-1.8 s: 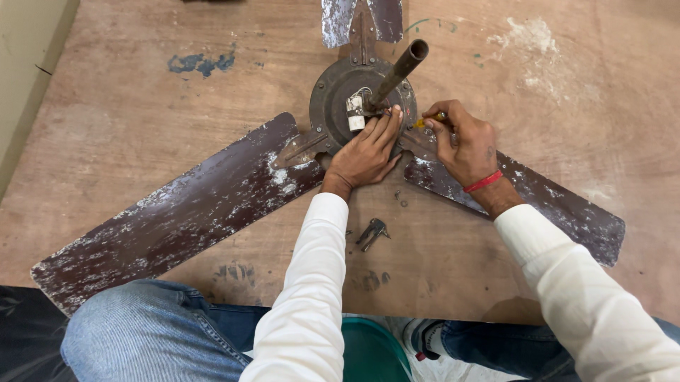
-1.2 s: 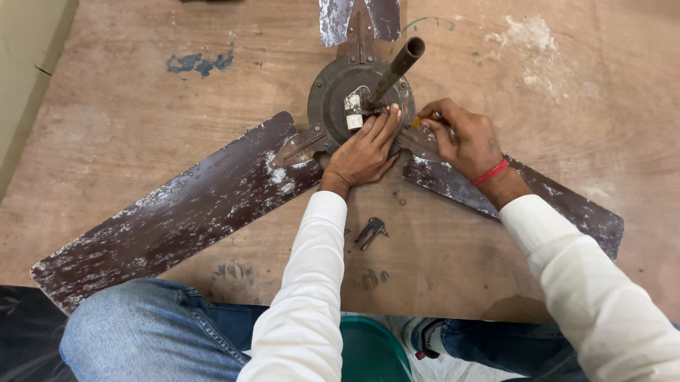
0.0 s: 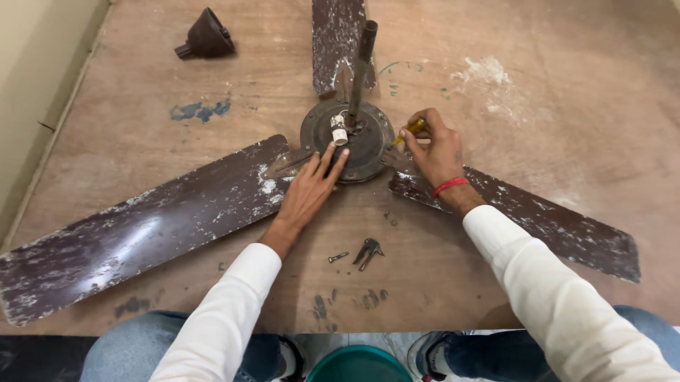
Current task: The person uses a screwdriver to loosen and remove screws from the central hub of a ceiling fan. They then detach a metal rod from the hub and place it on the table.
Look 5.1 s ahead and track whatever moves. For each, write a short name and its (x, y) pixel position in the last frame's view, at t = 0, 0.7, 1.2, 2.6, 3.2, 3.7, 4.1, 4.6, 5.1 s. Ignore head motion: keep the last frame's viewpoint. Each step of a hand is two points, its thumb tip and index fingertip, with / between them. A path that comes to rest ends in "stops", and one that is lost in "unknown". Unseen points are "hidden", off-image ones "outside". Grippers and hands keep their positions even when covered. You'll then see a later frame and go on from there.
yellow-handled screwdriver: (410, 131) (401, 140) (404, 130) (398, 140) (399, 138) (397, 140) (395, 143) (395, 140) (402, 147)
right hand: (403, 131)/(413, 121) (399, 136)/(406, 129) (401, 133)/(406, 132) (410, 137)/(403, 132) (401, 141)/(406, 130) (403, 139)/(400, 136) (396, 143)/(406, 152) (405, 142)/(411, 137) (399, 152)/(408, 147)

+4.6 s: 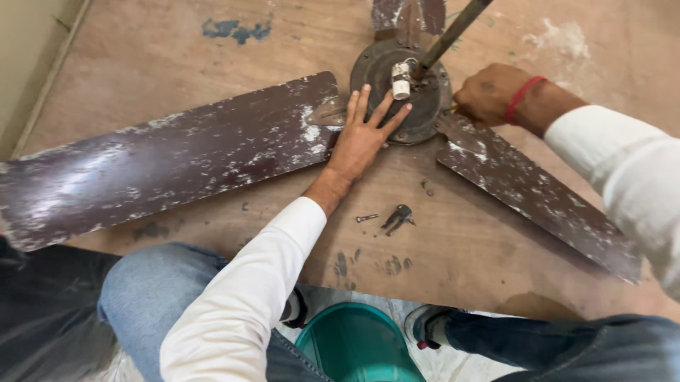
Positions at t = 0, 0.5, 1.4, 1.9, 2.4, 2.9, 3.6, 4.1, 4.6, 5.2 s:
yellow-handled screwdriver: (455, 108) (464, 118) (460, 117) (453, 119) (451, 120) (454, 115) (475, 109) (482, 107) (475, 107) (467, 107)
left hand: (382, 135)/(410, 103) (376, 134)/(410, 105) (383, 140)/(408, 106) (384, 141)/(411, 108) (381, 139)/(411, 109) (376, 136)/(411, 106) (373, 140)/(395, 107) (358, 164)/(351, 89) (354, 168)/(353, 91) (353, 167)/(352, 91)
right hand: (467, 112)/(474, 108) (461, 122)/(469, 118) (455, 128)/(466, 124) (456, 127)/(465, 119) (464, 131)/(467, 126) (454, 127)/(449, 109) (468, 112)/(490, 79) (473, 115)/(499, 79) (466, 115)/(488, 80) (460, 118)/(476, 79)

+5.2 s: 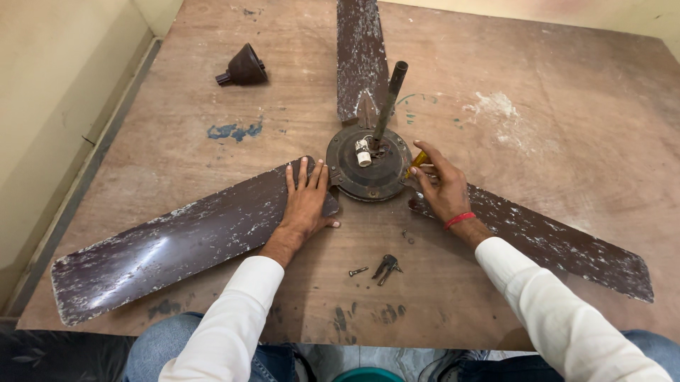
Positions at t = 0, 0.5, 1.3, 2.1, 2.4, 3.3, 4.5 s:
right hand: (413, 171)/(415, 141) (417, 163)/(419, 141) (411, 161)/(412, 148) (413, 160)/(412, 146) (408, 160)/(411, 144) stops

